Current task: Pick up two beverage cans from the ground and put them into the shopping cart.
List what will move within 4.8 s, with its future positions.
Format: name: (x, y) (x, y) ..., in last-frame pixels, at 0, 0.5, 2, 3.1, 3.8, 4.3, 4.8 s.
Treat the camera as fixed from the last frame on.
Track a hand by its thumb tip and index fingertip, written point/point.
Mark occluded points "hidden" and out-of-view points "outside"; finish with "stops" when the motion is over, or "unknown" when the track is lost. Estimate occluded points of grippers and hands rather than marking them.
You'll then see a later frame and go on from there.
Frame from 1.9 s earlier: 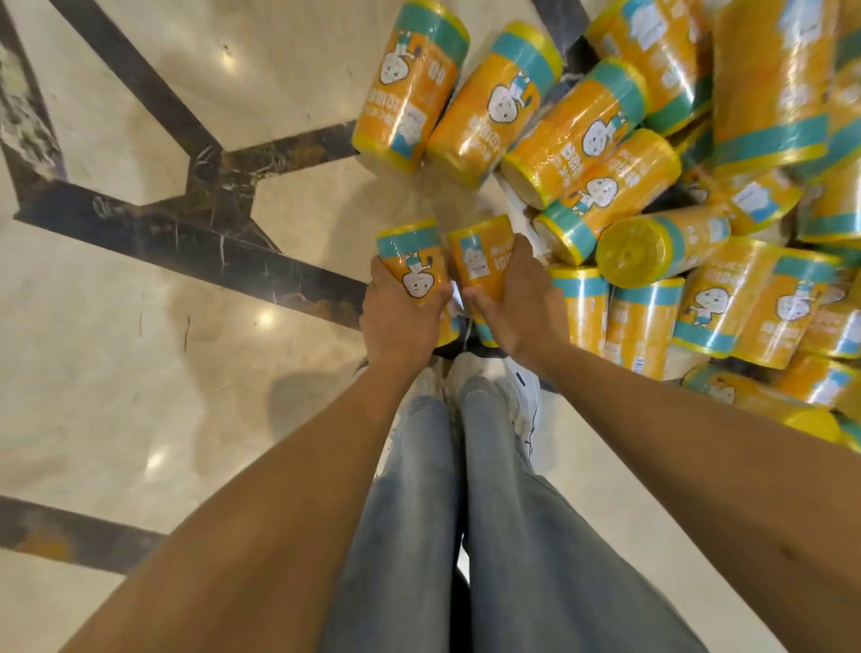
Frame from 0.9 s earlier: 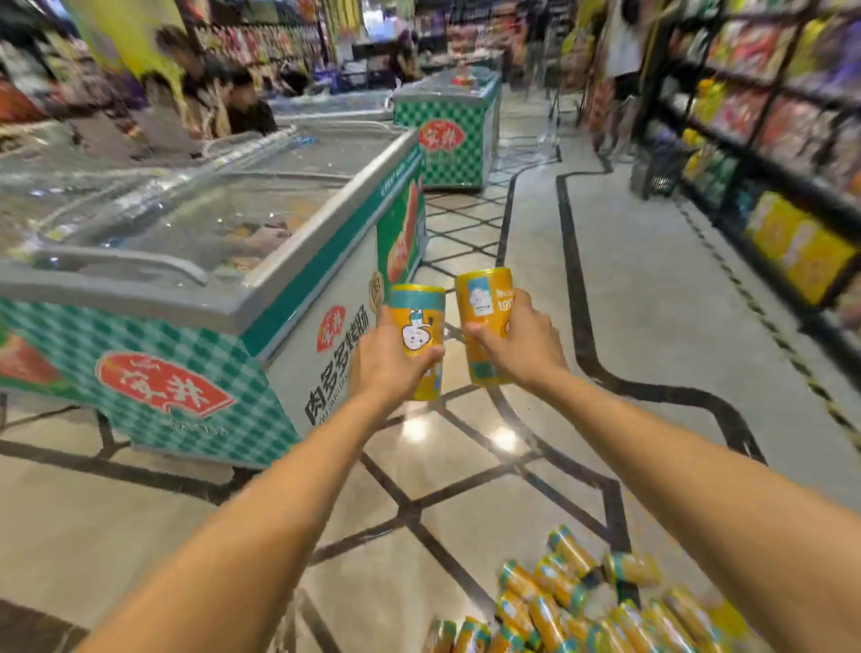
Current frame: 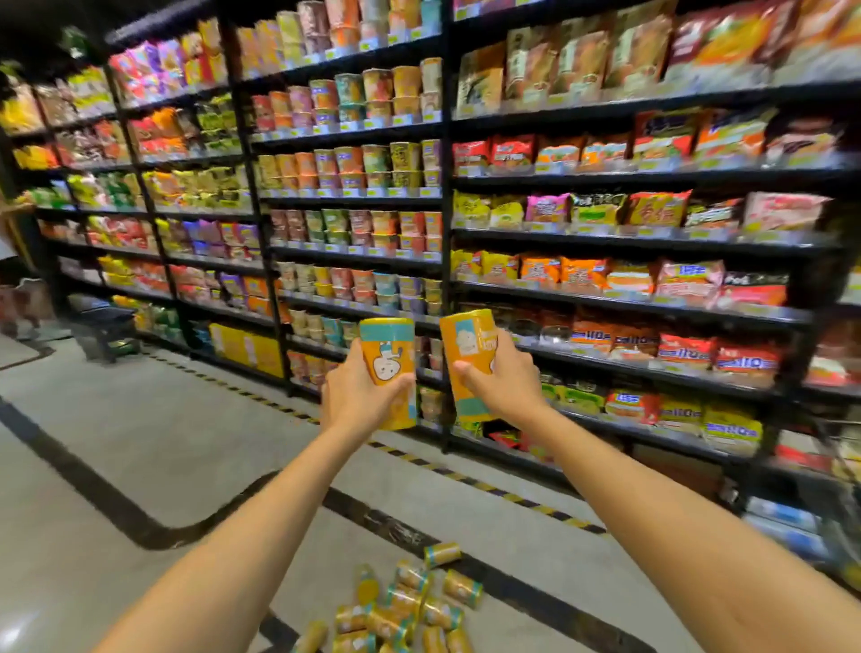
orange can with teal band: (389, 370) outside outside outside outside outside hidden
orange can with teal band: (472, 364) outside outside outside outside outside hidden
left hand: (415, 367)/(382, 351) (858, 388)/(797, 365) outside outside outside/(853, 511) outside outside/(856, 358)
right hand: (453, 356)/(478, 338) outside outside outside outside outside outside

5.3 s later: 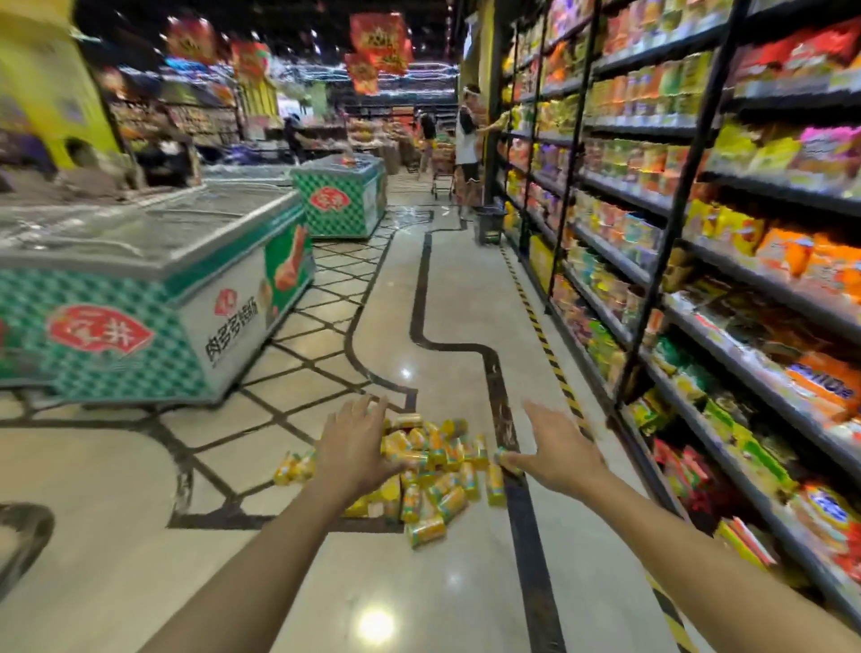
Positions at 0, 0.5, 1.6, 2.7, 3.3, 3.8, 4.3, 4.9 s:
orange can with teal band: hidden (335, 499) (335, 499) (335, 497) (314, 422) (291, 251) (331, 174) (435, 226)
orange can with teal band: hidden (356, 494) (356, 494) (357, 499) (340, 424) (318, 253) (356, 180) (450, 244)
left hand: (409, 458)/(380, 396) (314, 402)/(277, 369) (321, 395)/(305, 376) (342, 493)/(321, 496) (323, 420)/(305, 421) (302, 249)/(285, 244) (341, 175)/(325, 163) (434, 221)/(442, 206)
right hand: (490, 444)/(512, 396) (344, 394)/(362, 371) (335, 394)/(353, 383) (345, 490)/(363, 476) (332, 413)/(348, 402) (312, 240)/(330, 230) (349, 165)/(373, 151) (439, 213)/(475, 200)

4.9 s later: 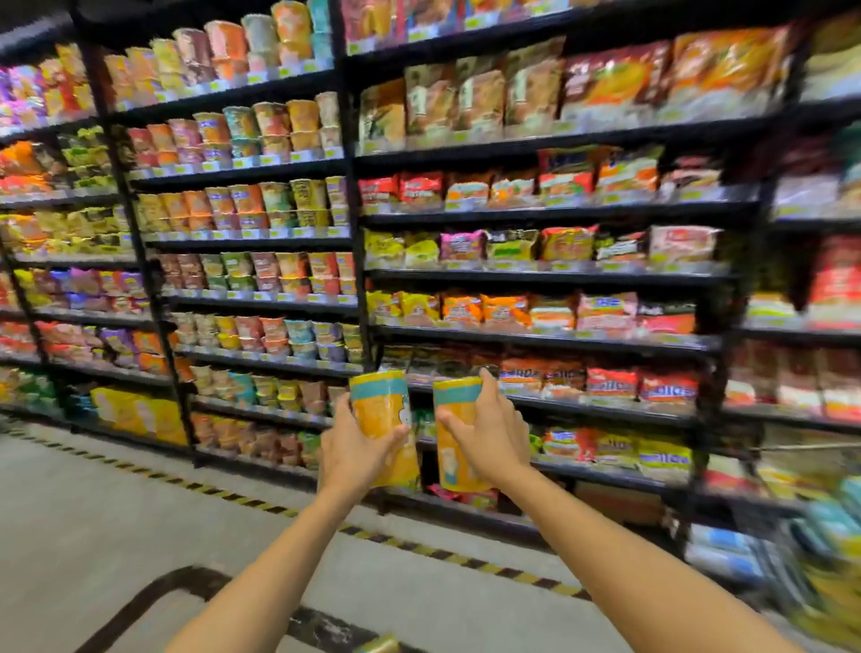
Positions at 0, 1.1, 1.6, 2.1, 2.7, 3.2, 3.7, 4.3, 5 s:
orange can with teal band: (385, 427) outside outside outside outside outside outside outside hidden
orange can with teal band: (460, 432) outside outside outside outside outside outside outside hidden
left hand: (407, 418)/(355, 393) outside outside outside outside outside outside outside outside
right hand: (440, 400)/(486, 356) outside outside outside outside outside outside outside outside

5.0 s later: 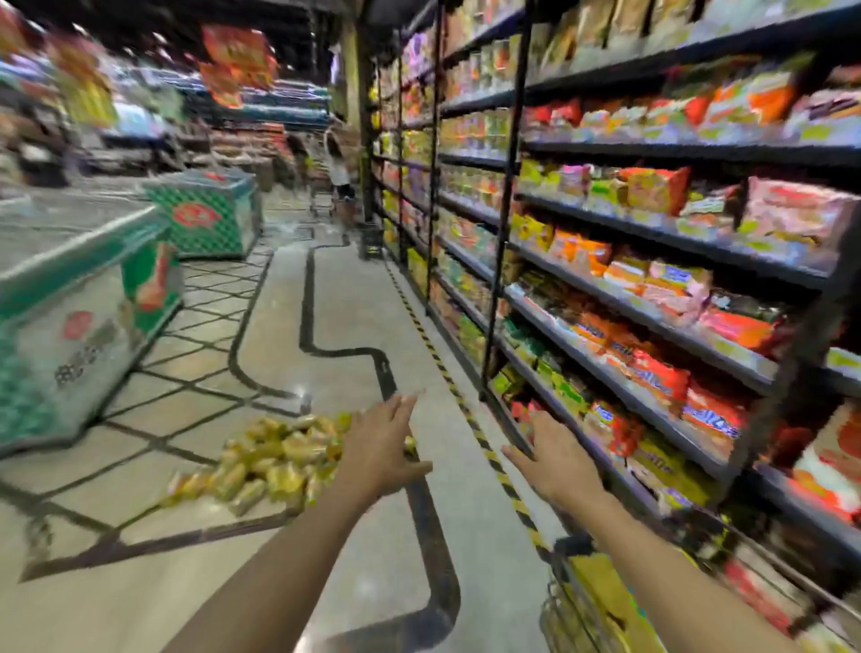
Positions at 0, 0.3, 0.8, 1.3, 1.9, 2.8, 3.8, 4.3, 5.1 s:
orange can with teal band: hidden hidden (247, 492) (247, 492) (247, 492) (249, 484) (225, 371) (203, 224) (278, 216)
orange can with teal band: hidden hidden (274, 482) (274, 482) (274, 482) (270, 482) (257, 373) (233, 228) (302, 227)
left hand: (436, 456)/(413, 384) (272, 435)/(248, 383) (223, 393)/(195, 361) (215, 354)/(190, 333) (212, 368)/(196, 357) (250, 483)/(238, 479) (231, 372)/(218, 374) (215, 223)/(204, 224) (284, 210)/(289, 212)
right hand: (501, 437)/(530, 403) (343, 410)/(367, 381) (274, 377)/(293, 357) (245, 345)/(260, 336) (231, 360)/(249, 357) (258, 471)/(275, 471) (247, 366)/(264, 364) (226, 218)/(245, 219) (290, 206)/(308, 213)

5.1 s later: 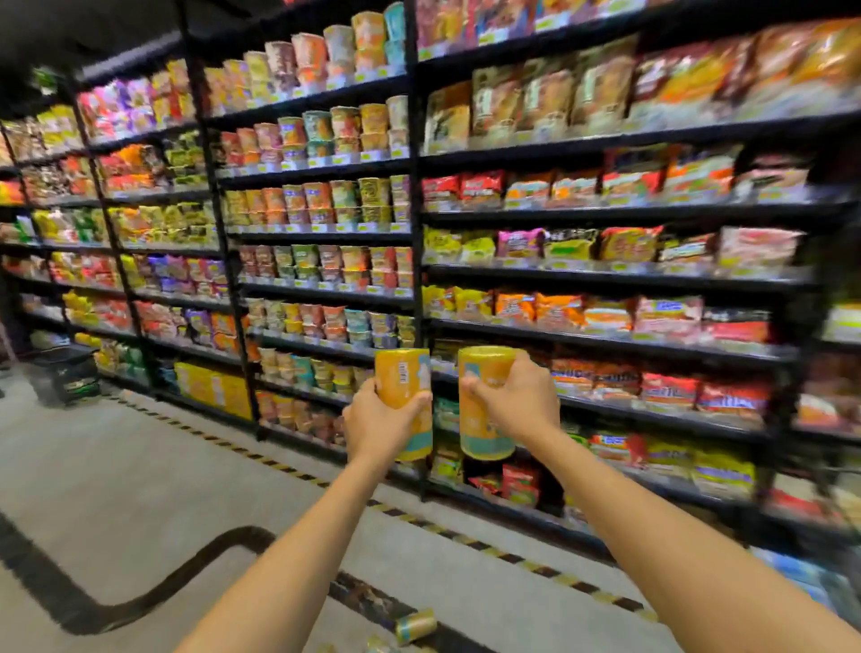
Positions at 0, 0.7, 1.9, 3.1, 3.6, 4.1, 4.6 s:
orange can with teal band: (405, 401) outside outside outside outside outside hidden
orange can with teal band: (487, 401) outside outside outside outside outside hidden
left hand: (442, 384)/(414, 383) outside outside outside outside outside outside
right hand: (478, 371)/(515, 369) outside outside outside outside outside outside

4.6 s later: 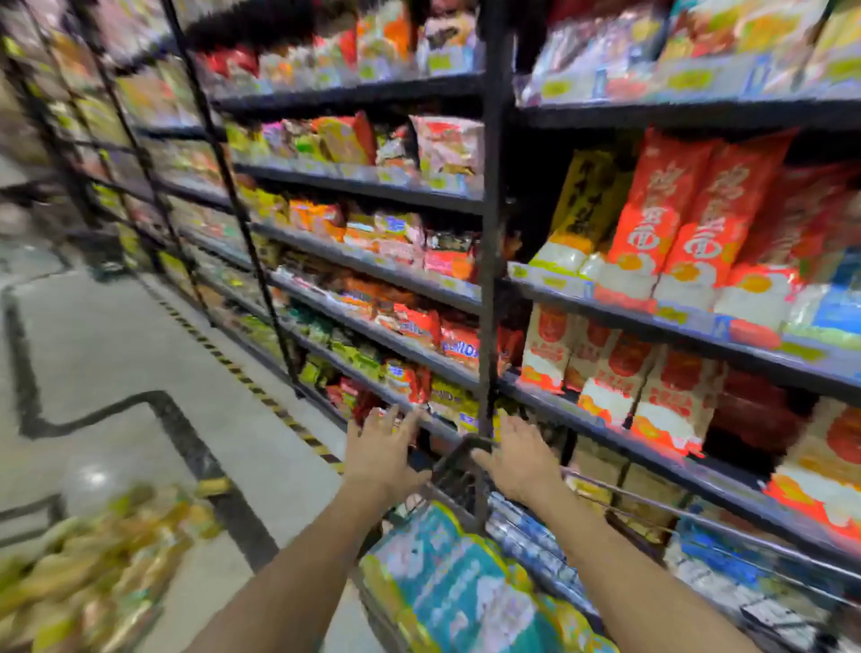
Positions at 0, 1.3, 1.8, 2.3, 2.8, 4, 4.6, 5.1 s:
orange can with teal band: hidden (169, 539) (169, 539) (169, 539) (169, 539) (71, 342) (35, 219) (157, 231)
orange can with teal band: hidden (199, 519) (199, 519) (199, 519) (199, 519) (95, 333) (67, 217) (182, 236)
left hand: (422, 464)/(400, 396) (22, 453)/outside (68, 408)/(28, 399) (117, 451)/(89, 448) (176, 520)/(147, 520) (81, 338)/(44, 326) (57, 221)/(10, 196) (163, 231)/(140, 193)
right hand: (458, 441)/(488, 401) (65, 432)/(96, 399) (93, 393)/(114, 374) (132, 441)/(147, 425) (183, 516)/(197, 496) (85, 331)/(103, 309) (62, 215)/(91, 191) (168, 226)/(197, 198)

